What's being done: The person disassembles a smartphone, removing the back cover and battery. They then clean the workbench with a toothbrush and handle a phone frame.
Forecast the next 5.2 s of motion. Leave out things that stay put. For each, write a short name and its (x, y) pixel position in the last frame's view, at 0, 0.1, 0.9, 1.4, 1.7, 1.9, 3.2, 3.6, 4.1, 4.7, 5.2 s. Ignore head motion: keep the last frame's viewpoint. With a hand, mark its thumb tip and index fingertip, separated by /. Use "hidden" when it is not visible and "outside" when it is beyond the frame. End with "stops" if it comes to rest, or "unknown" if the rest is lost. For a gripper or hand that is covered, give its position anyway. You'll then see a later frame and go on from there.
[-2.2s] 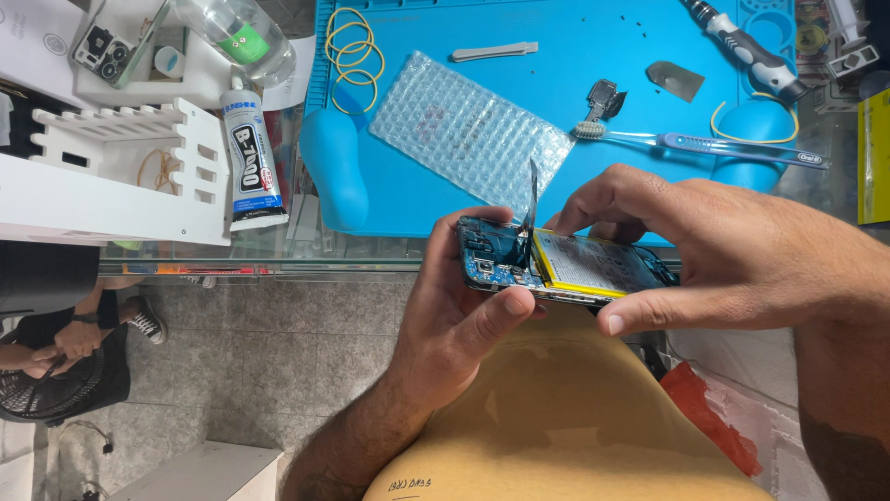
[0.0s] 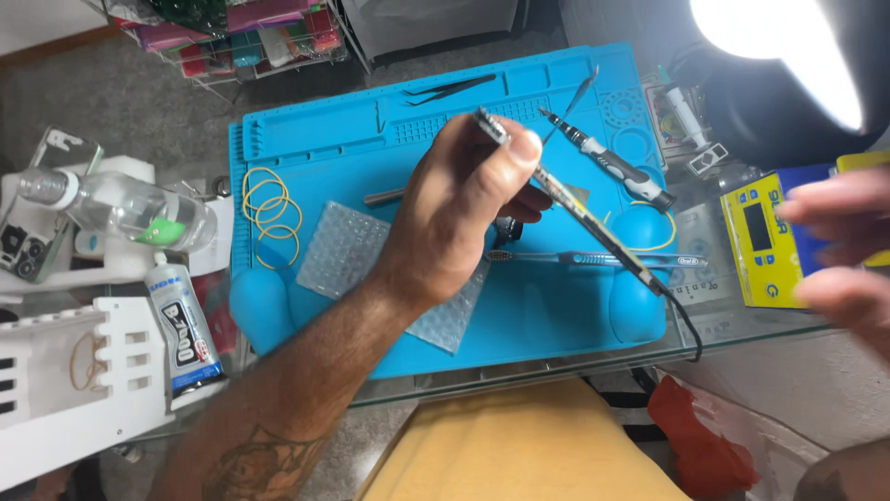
opened smartphone with exposed battery: (573, 206) (571, 205) (565, 229) (554, 198) (553, 192) (541, 185) (526, 222) (525, 222) (541, 219) (541, 239) (582, 285)
black charging cable: (687, 320) (678, 296) hidden hidden hidden hidden (675, 367) (710, 358) (735, 353) (706, 360) (683, 376)
left hand: (527, 153)/(532, 158) (527, 160)/(531, 147) (587, 176)/(545, 169) (579, 193)/(524, 190) (586, 189)/(535, 181) (584, 188)/(537, 169) (435, 139)/(501, 119) (426, 167)/(486, 153) (447, 185)/(493, 145) (501, 190)/(510, 170) (604, 305)/(575, 202)
right hand: (806, 287)/(800, 220) (659, 342)/(673, 193) (594, 333)/(582, 232) unknown

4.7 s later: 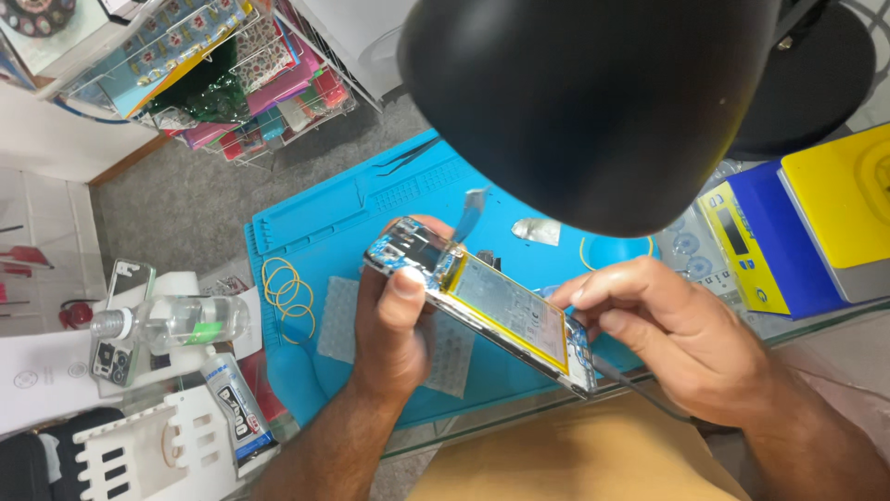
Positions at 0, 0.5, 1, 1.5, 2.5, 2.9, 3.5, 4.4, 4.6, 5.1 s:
opened smartphone with exposed battery: (484, 303) (523, 333) (752, 401) outside outside outside outside outside outside outside
black charging cable: (651, 401) (626, 390) outside (853, 404) outside outside outside outside outside outside
left hand: (419, 284)/(447, 245) (484, 397)/(495, 274) (567, 389)/(567, 309) (565, 368)/(568, 315) (574, 372)/(574, 313) (577, 369)/(578, 310) (577, 370)/(581, 310) (585, 381)/(586, 321) (585, 382)/(585, 319) (581, 400)/(582, 351)
right hand: (610, 320)/(576, 313) (561, 447)/(556, 325) outside/(677, 427) outside outside outside outside outside outside outside

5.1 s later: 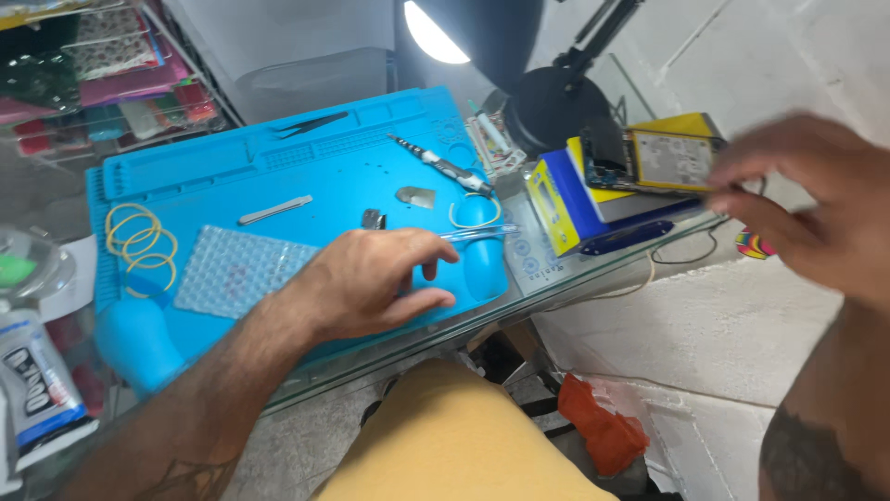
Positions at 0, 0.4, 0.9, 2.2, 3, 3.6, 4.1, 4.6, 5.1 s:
bubble wrap pouch: (257, 278) (257, 278) (257, 278) (257, 278) (235, 305) (224, 295) (231, 299) stops
left hand: (450, 310)/(451, 275) (327, 325)/(312, 281) (224, 445)/(226, 432) (224, 452)/(231, 429) (262, 387)/(267, 368) (248, 371)/(240, 358) stops
right hand: (699, 218)/(707, 189) (520, 375)/(511, 370) (401, 333)/(398, 313) (377, 274)/(365, 269) (439, 221)/(437, 211) (412, 211)/(420, 205) (403, 146)/(409, 143) (400, 134)/(403, 132) (375, 133)/(376, 132)

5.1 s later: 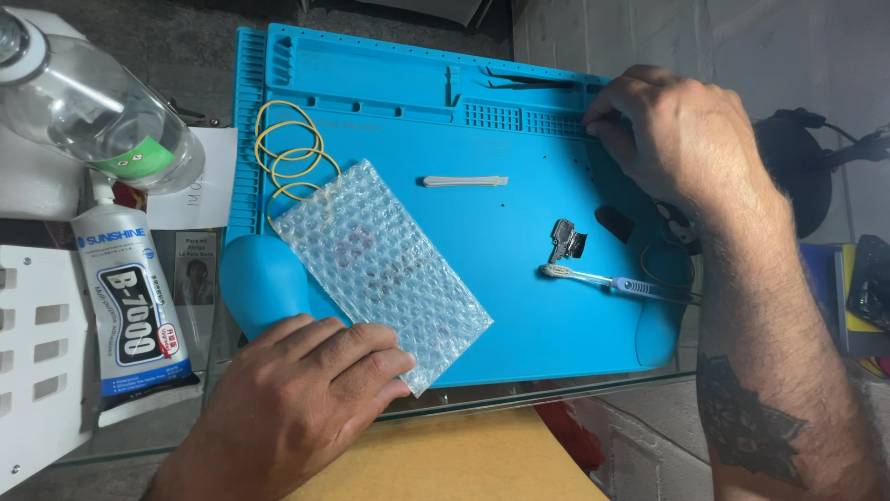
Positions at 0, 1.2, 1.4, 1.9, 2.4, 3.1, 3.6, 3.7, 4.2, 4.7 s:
right hand: (603, 128)/(598, 125) (638, 140)/(634, 132) (613, 133)/(608, 127) (601, 137)/(597, 131) (632, 174)/(631, 166) (609, 184)/(611, 178) (603, 135)/(606, 129) (604, 133)/(604, 128) (606, 141)/(602, 124) (623, 130)/(628, 124)

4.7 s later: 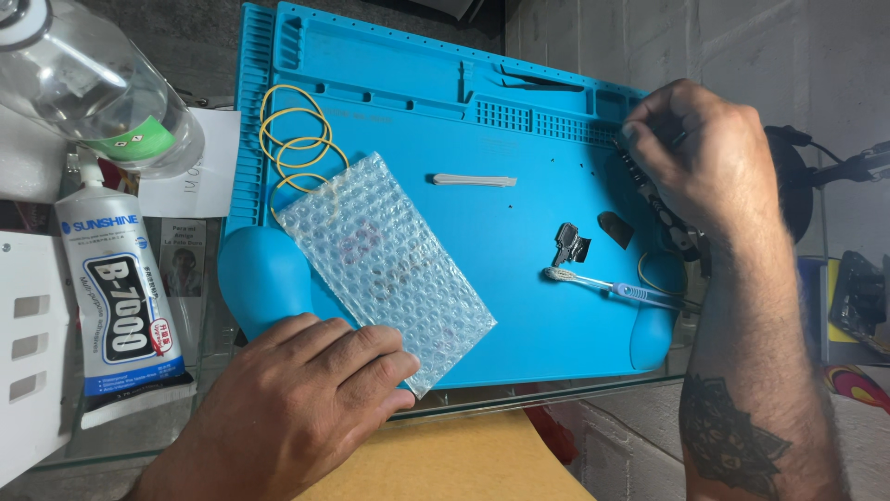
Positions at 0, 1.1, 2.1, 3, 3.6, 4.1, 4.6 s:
right hand: (631, 138)/(636, 132) (619, 170)/(611, 161) (611, 129)/(606, 124) (609, 163)/(607, 153) (603, 155)/(597, 153) (602, 122)/(597, 122) (594, 124)/(591, 125)

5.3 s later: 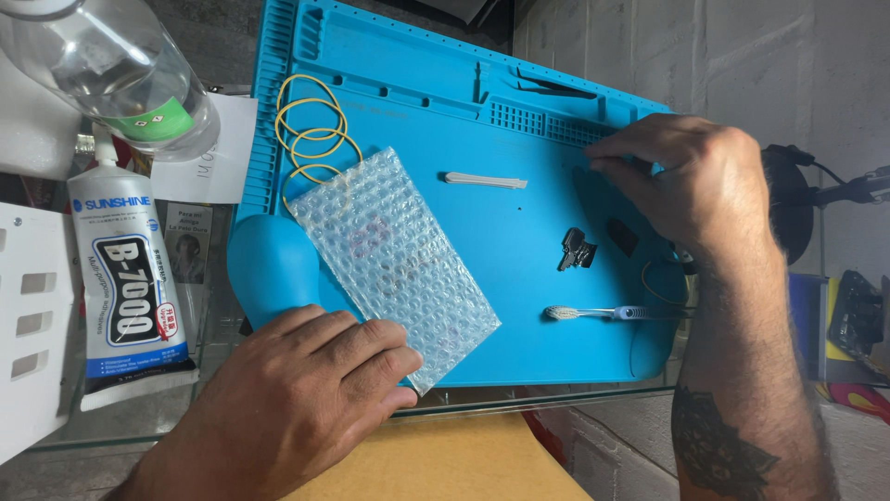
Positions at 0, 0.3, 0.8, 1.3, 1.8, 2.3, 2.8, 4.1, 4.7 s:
left hand: (416, 401)/(412, 370) (416, 402)/(413, 370) (416, 400)/(411, 370) (415, 400)/(412, 369) (414, 399)/(409, 372) (415, 401)/(408, 372) (413, 395)/(408, 369) (406, 404)/(398, 377) (340, 341)/(335, 304)
right hand: (603, 165)/(600, 154) (577, 171)/(570, 166) (607, 136)/(604, 129) (597, 133)/(593, 132) (625, 140)/(618, 129) (536, 212)/(526, 206) (547, 212)/(540, 205) (493, 114)/(506, 110) (587, 345)/(591, 326)

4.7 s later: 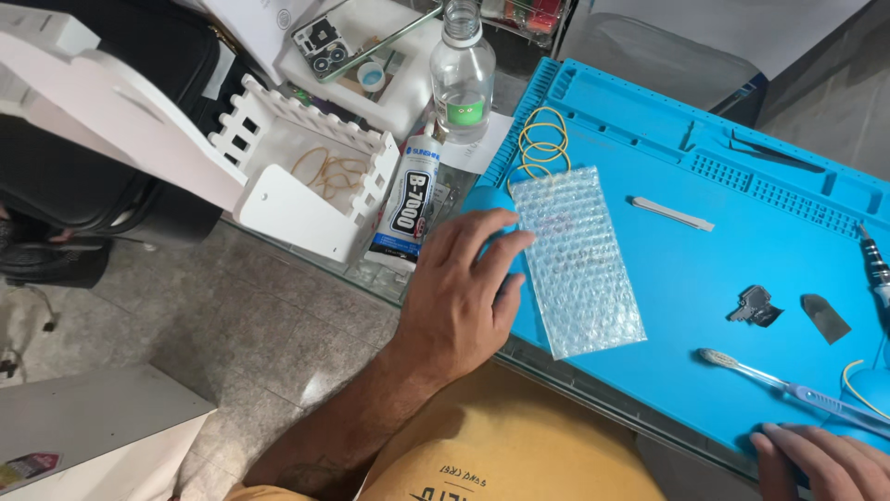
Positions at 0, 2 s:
right hand: (754, 451)/(766, 432) (783, 451)/(798, 439)

